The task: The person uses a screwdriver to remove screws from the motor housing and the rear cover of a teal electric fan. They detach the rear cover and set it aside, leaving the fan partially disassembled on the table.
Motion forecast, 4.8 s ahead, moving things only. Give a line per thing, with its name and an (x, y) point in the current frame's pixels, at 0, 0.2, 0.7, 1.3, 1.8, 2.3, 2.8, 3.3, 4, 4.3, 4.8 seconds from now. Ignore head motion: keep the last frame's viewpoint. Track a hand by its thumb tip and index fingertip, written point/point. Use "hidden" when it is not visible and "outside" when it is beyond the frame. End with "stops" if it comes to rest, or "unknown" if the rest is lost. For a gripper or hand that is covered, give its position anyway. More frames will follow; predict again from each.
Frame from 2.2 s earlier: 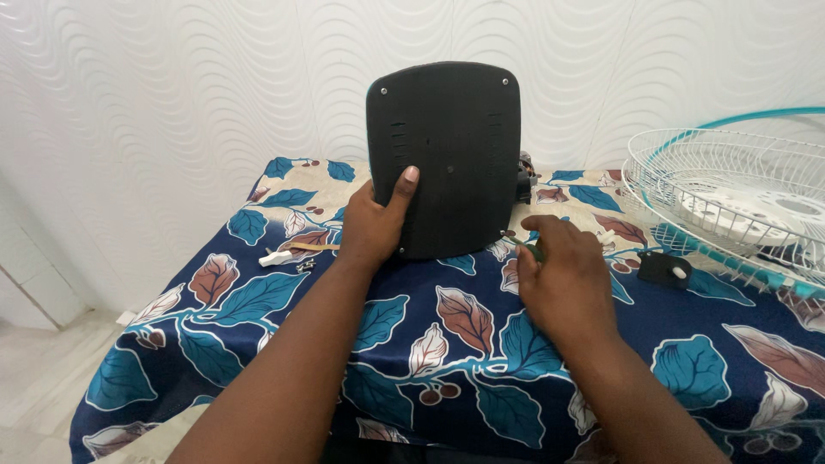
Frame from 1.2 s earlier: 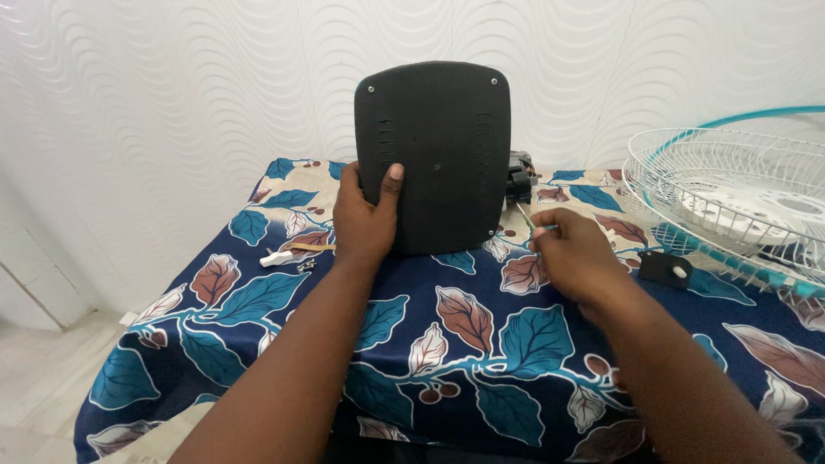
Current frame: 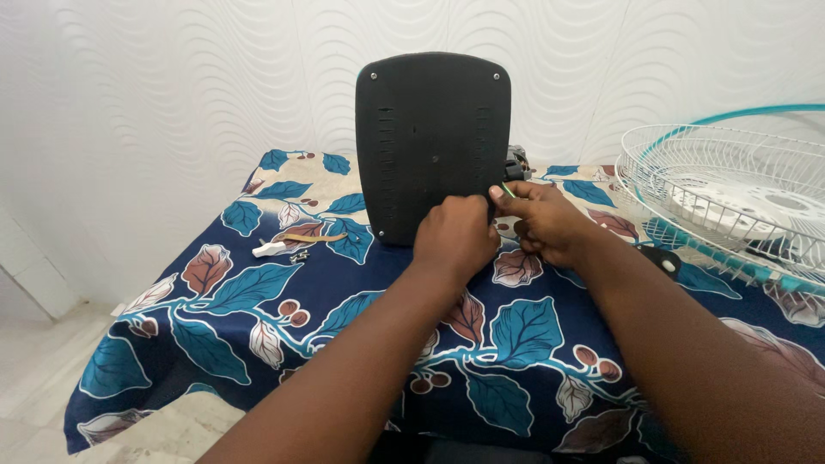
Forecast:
black and teal fan base: (433, 148) (432, 149) (431, 148) (431, 148) (431, 148) (431, 149) (431, 148) (429, 148) (448, 147) stops
green-handled screwdriver: (511, 192) (511, 192) (510, 191) (509, 191) (508, 191) (508, 192) (510, 191) (508, 192) (531, 170) (482, 215) (439, 245)
small silver screw: (382, 233) (382, 233) (382, 233) (382, 233) (382, 233) (382, 233) (382, 233) (382, 233) (382, 233) (382, 233) (418, 242)
left hand: (492, 231)/(482, 224) (489, 227)/(479, 223) (486, 232)/(481, 218) (489, 233)/(480, 220) (490, 233)/(480, 219) (490, 233)/(479, 224) (428, 243)/(411, 241) (337, 231)/(320, 232) (420, 173)/(400, 182) (421, 176)/(409, 184) (422, 178)/(409, 183)
right hand: (494, 188)/(490, 203) (494, 188)/(489, 202) (494, 187)/(488, 203) (493, 187)/(488, 204) (493, 186)/(487, 203) (493, 187)/(489, 204) (491, 186)/(490, 208) (489, 187)/(487, 201) (537, 174)/(537, 187) (476, 228)/(488, 220) (446, 248)/(455, 261)

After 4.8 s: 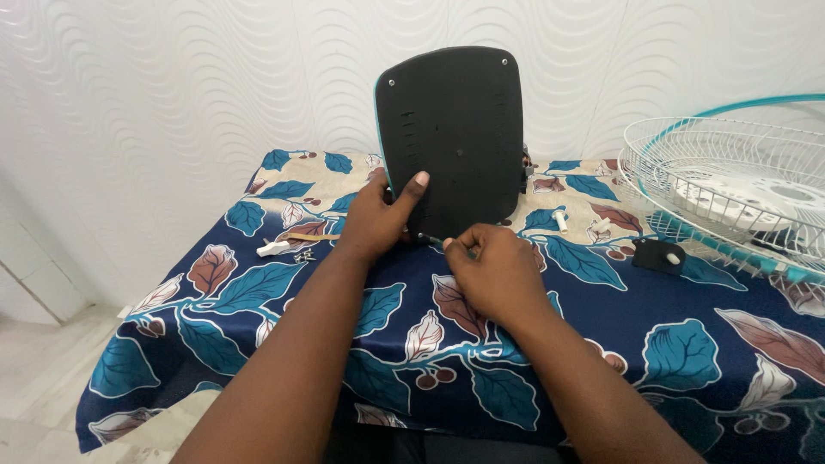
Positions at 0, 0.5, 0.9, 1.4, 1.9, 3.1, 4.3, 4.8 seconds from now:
right hand: (447, 245)/(457, 258) (437, 252)/(450, 243) (435, 244)/(442, 229) (445, 263)/(437, 223) (446, 259)/(456, 250) (442, 258)/(451, 254) (440, 252)/(445, 245) (442, 255)/(437, 245)

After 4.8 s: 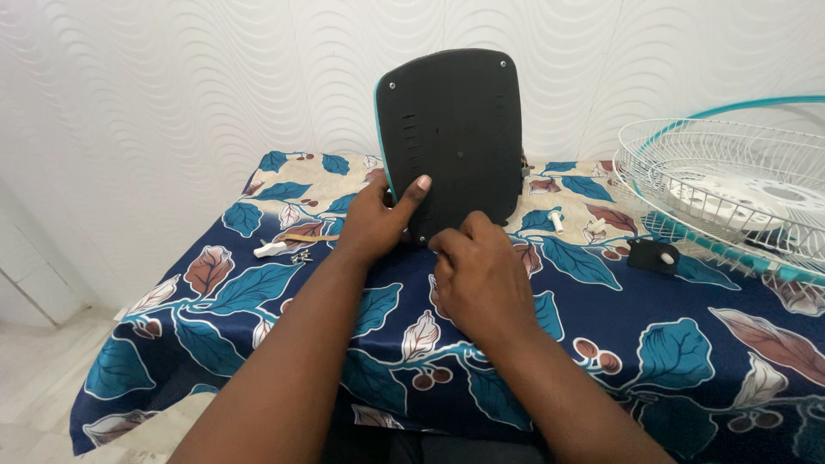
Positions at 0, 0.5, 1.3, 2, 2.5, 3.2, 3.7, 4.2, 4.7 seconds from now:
green-handled screwdriver: (441, 248) (433, 245) (448, 248) (438, 244) (432, 243) (477, 193) (503, 164) (524, 180) (525, 183)
left hand: (426, 180)/(409, 185) (424, 179)/(408, 183) (425, 180)/(410, 185) (425, 180)/(409, 186) (425, 181)/(411, 185) (424, 180)/(408, 187) (424, 181)/(410, 183) (428, 186)/(390, 184) (423, 245)/(417, 237)
right hand: (441, 256)/(435, 246) (433, 256)/(427, 230) (445, 259)/(447, 228) (445, 239)/(450, 229) (442, 241)/(451, 222) (449, 269)/(433, 250) (492, 185)/(504, 183) (497, 185)/(517, 177) (499, 186)/(519, 175)

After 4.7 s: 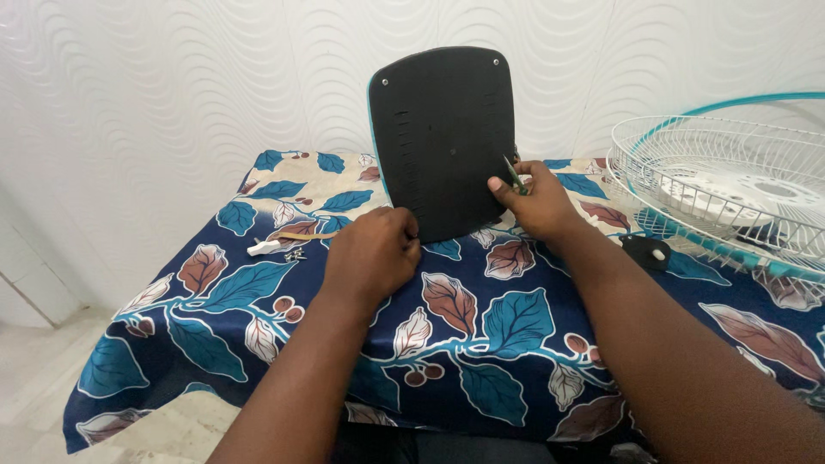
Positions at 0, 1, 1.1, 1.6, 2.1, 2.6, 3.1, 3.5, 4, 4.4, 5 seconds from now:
black and teal fan base: (443, 143) (439, 143) (439, 142) (438, 143) (438, 142) (439, 142) (437, 143) (438, 144) (442, 138) (445, 151) (458, 158)
green-handled screwdriver: (517, 179) (513, 182) (512, 182) (511, 183) (512, 182) (512, 182) (509, 181) (512, 181) (527, 178) (540, 174) (540, 181)
left hand: (415, 241)/(409, 233) (413, 229)/(394, 236) (414, 233)/(395, 232) (414, 236)/(393, 238) (417, 235)/(393, 240) (413, 250)/(394, 250) (335, 242)/(323, 243) (399, 172)/(362, 172) (378, 119)/(373, 119) (393, 121)/(365, 110) (412, 158)/(390, 165)
right hand: (491, 183)/(511, 172) (490, 186)/(510, 174) (491, 187)/(510, 176) (489, 186)/(513, 175) (489, 186)/(511, 173) (490, 186)/(512, 174) (487, 186)/(510, 176) (490, 188)/(518, 174) (474, 179)/(484, 192) (498, 176)/(502, 188) (502, 186)/(513, 204)

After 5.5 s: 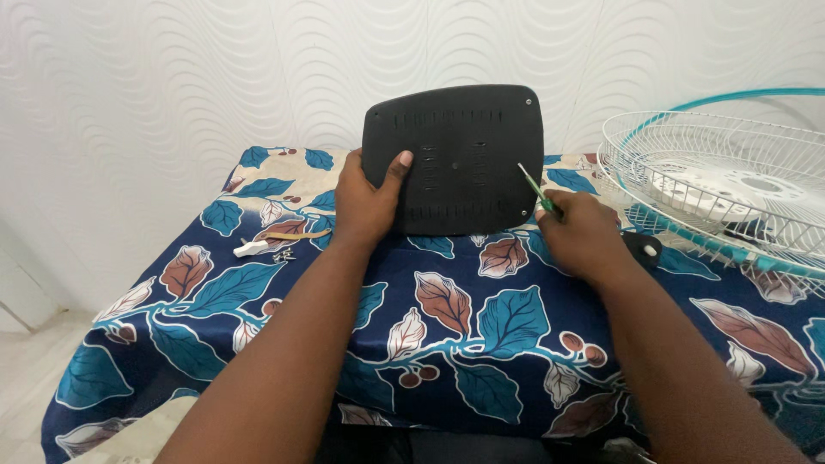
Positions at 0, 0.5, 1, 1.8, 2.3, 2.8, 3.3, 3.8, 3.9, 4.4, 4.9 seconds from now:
green-handled screwdriver: (543, 198) (550, 224) (550, 225) (560, 226) (544, 224) (545, 226) (542, 225) (542, 226) (549, 230) stops
right hand: (540, 213)/(544, 196) (555, 234)/(568, 235) (554, 228)/(571, 238) (557, 215)/(565, 220) (555, 219)/(572, 202) (561, 225)/(576, 200) (555, 222)/(570, 197) (552, 222)/(567, 193) (551, 231)/(572, 190) (550, 232)/(576, 189) (550, 242)/(566, 202)

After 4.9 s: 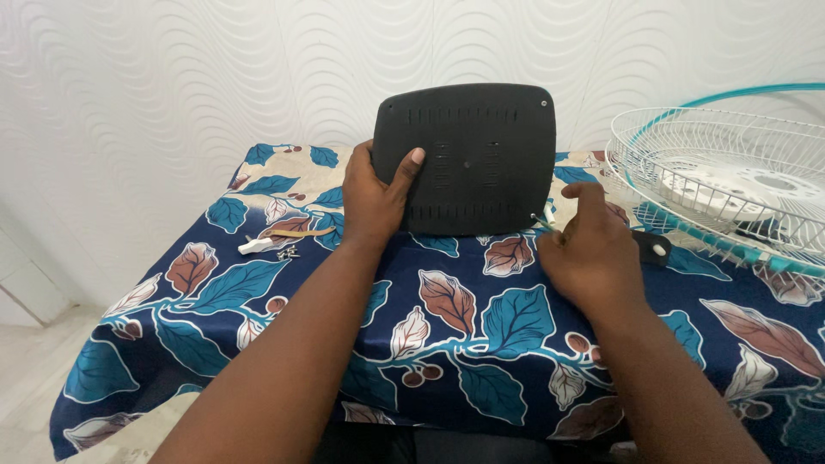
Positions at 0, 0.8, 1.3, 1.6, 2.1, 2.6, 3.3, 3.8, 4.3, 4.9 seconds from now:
green-handled screwdriver: (552, 229) (568, 196) (544, 197) (541, 193) (558, 187) (562, 250) (562, 249) (566, 209) (573, 226) (580, 225)
right hand: (555, 239)/(572, 199) (550, 217)/(558, 216) (532, 213)/(545, 217) (525, 221)/(540, 221) (550, 195)/(550, 203) (551, 230)/(552, 224) (548, 233)/(550, 220) (545, 222)/(549, 198) (549, 225)/(558, 219) (554, 216)/(567, 227)

